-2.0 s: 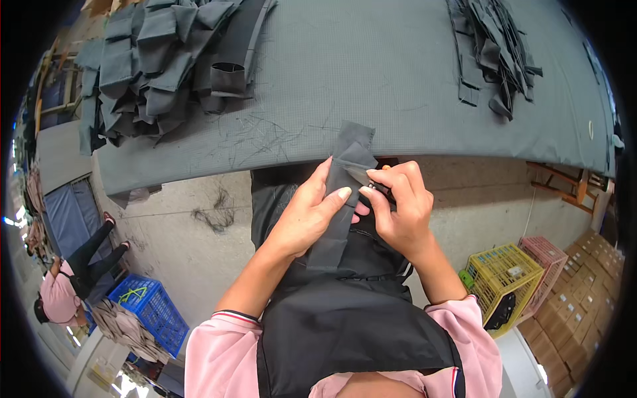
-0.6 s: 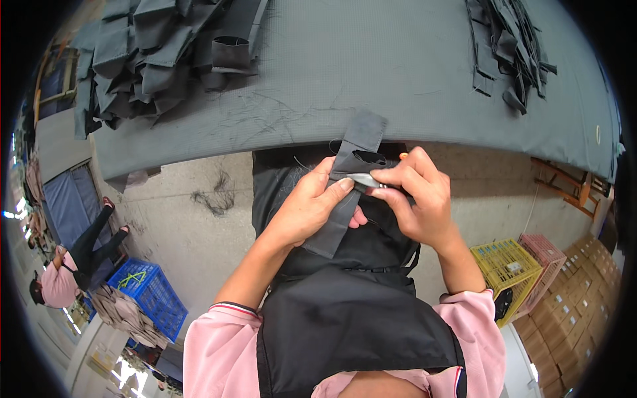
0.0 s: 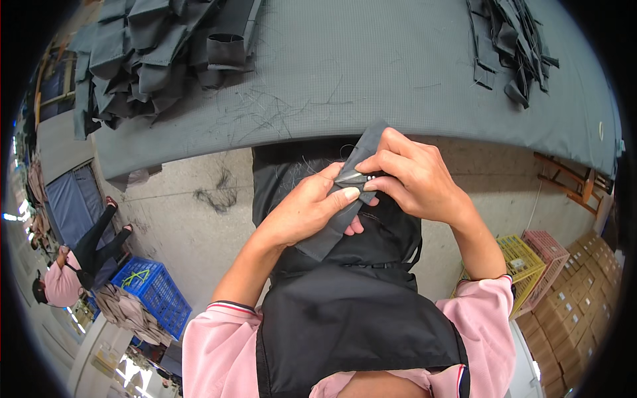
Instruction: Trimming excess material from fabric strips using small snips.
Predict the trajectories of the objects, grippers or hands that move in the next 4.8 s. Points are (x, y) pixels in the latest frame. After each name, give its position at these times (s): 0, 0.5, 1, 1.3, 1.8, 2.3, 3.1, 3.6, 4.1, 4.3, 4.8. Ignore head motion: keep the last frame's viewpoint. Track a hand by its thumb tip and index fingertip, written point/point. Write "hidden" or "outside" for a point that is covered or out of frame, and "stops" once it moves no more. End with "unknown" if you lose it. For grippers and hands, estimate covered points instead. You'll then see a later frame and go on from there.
dark gray fabric strip with loops: (348, 185) (345, 159) (340, 160) (345, 157) (340, 159) (341, 161) (339, 166) (350, 165) (348, 164) (338, 152) (309, 116)
small snips with orange cord: (366, 179) (379, 179) (385, 183) (396, 150) (392, 153) (383, 153) (391, 155) (380, 157) (372, 160) (388, 142) (362, 205)
left hand: (357, 189)/(365, 180) (342, 158)/(354, 147) (335, 153)/(348, 146) (342, 163)/(345, 131) (336, 168)/(342, 135) (334, 172)/(351, 150) (329, 179)/(347, 147) (345, 188)/(345, 136) (341, 186)/(333, 137) (333, 160)/(339, 127) (294, 97)/(303, 82)
right hand: (372, 185)/(369, 166) (377, 185)/(383, 170) (381, 185)/(387, 171) (389, 155)/(401, 138) (389, 161)/(398, 143) (383, 160)/(392, 144) (390, 172)/(401, 153) (378, 164)/(385, 143) (374, 164)/(378, 146) (382, 151)/(386, 136) (360, 211)/(364, 194)

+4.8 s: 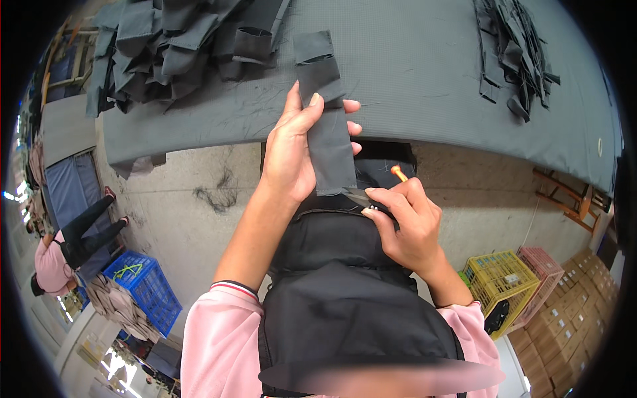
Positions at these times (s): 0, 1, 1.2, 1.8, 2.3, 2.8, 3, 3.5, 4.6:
dark gray fabric strip with loops: (326, 114) (350, 127) (359, 130) (355, 122) (360, 134) (368, 135) (363, 133) (342, 123) (346, 128)
small snips with orange cord: (371, 203) (356, 203) (357, 199) (375, 216) (357, 203) (362, 202) (381, 212) (345, 227) (386, 183)
left hand: (315, 94)/(322, 82) (349, 107)/(354, 94) (362, 111)/(367, 96) (355, 102)/(360, 90) (363, 113)/(369, 97) (377, 120)/(375, 104) (366, 113)/(375, 101) (339, 93)/(342, 80) (350, 115)/(334, 83)
right hand: (368, 209)/(375, 192) (363, 211)/(362, 192) (365, 207)/(363, 190) (372, 222)/(369, 201) (367, 212)/(362, 192) (370, 212)/(365, 191) (381, 225)/(375, 203) (354, 214)/(351, 209) (390, 190)/(388, 170)

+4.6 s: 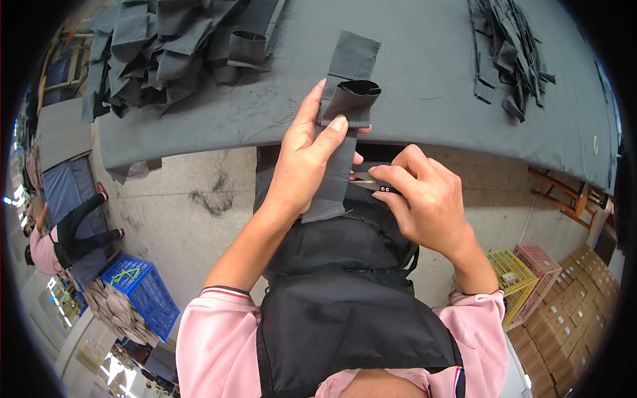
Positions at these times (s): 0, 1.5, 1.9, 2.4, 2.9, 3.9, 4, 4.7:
small snips with orange cord: (381, 186) (367, 191) (357, 191) (358, 199) (366, 197) (357, 201) (356, 201) (350, 204)
left hand: (345, 118)/(329, 86) (345, 118)/(341, 95) (340, 119)/(330, 92) (321, 116)/(321, 95) (334, 134)/(332, 100) (342, 140)/(332, 102) (342, 140)/(333, 102) (330, 138)/(343, 111)
right hand: (385, 193)/(383, 173) (368, 196)/(373, 184) (362, 197)/(360, 187) (364, 204)/(365, 189) (379, 203)/(373, 192) (375, 208)/(365, 196) (375, 209)/(364, 196) (361, 210)/(358, 200)

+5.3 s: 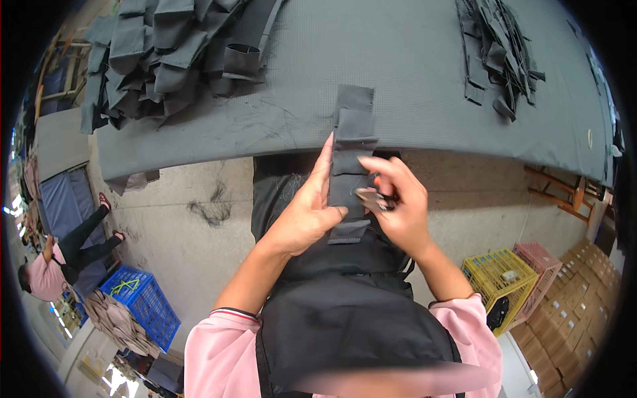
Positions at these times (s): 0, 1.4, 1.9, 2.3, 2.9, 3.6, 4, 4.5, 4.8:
dark gray fabric strip with loops: (350, 167) (336, 199) (339, 198) (344, 205) (353, 227) (345, 176) (351, 166) (328, 149) (331, 127)
small snips with orange cord: (380, 201) (383, 199) (382, 198) (371, 201) (383, 230) (387, 169) (383, 167) (361, 235) (386, 170)
left hand: (342, 204)/(330, 134) (350, 232)/(341, 180) (351, 225)/(345, 183) (356, 233)/(351, 196) (367, 265)/(360, 217) (357, 189)/(333, 175) (360, 175)/(336, 155) (317, 85)/(318, 109) (290, 119)/(284, 112)
right hand: (367, 192)/(361, 162) (377, 207)/(380, 186) (379, 202)/(380, 185) (370, 210)/(373, 188) (363, 230)/(374, 208) (357, 160)/(368, 152) (375, 156)/(377, 148) (349, 211)/(337, 188) (351, 166)/(355, 155)

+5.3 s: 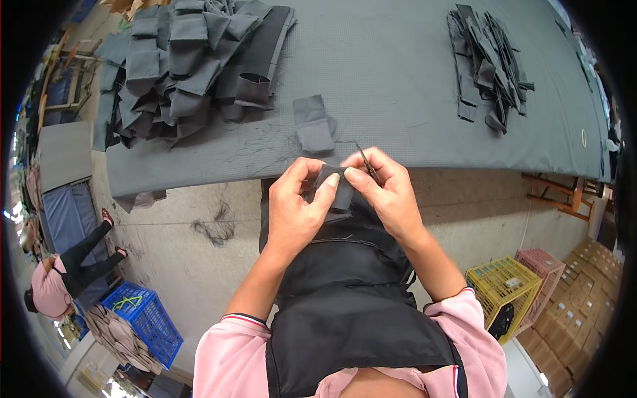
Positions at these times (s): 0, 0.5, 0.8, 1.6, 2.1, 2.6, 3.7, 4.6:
dark gray fabric strip with loops: (324, 164) (328, 168) (329, 168) (324, 171) (326, 176) (317, 172) (319, 179) (328, 184)
small snips with orange cord: (370, 167) (368, 182) (382, 186) (355, 181) (359, 183) (374, 184) (364, 197) (377, 196)
left hand: (332, 177)/(323, 176) (334, 174)/(321, 180) (333, 173)/(323, 178) (338, 183)/(327, 180) (323, 167)/(316, 180) (305, 150)/(315, 150) (309, 155)/(304, 174) (327, 166)/(305, 193)
right hand: (347, 174)/(350, 164) (366, 188)/(370, 165) (370, 190)/(375, 169) (357, 188)/(358, 167) (346, 180)/(347, 167) (360, 188)/(366, 170) (354, 205)/(358, 185) (360, 208)/(361, 184)

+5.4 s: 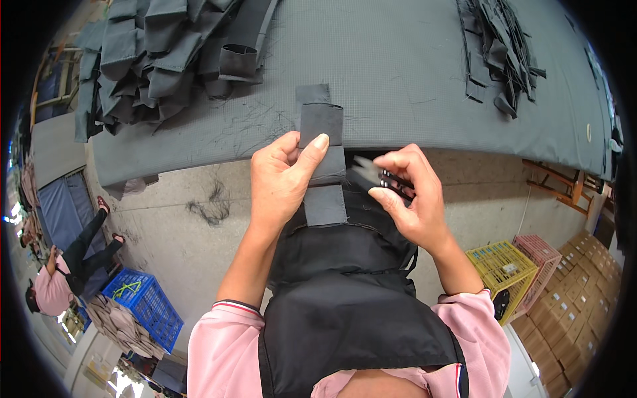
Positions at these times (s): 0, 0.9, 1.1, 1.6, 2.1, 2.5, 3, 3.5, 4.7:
dark gray fabric strip with loops: (325, 159) (331, 160) (333, 158) (334, 159) (336, 160) (337, 161) (315, 139) (346, 125) (496, 33)
small snips with orange cord: (383, 178) (378, 179) (371, 187) (367, 189) (359, 188) (354, 184) (406, 170) (381, 109) (520, 59)
left hand: (323, 137)/(303, 165) (325, 134)/(298, 164) (329, 131)/(321, 157) (331, 132)/(332, 150) (331, 134)/(329, 155) (331, 137)/(319, 161) (267, 118)/(294, 131) (326, 150)/(328, 106) (263, 56)/(274, 22)
right hand: (374, 185)/(382, 169) (373, 183)/(377, 170) (370, 191)/(373, 176) (364, 195)/(373, 181) (355, 194)/(363, 179) (357, 193)/(363, 181) (381, 164)/(378, 158) (365, 114)/(369, 113) (504, 56)/(513, 49)

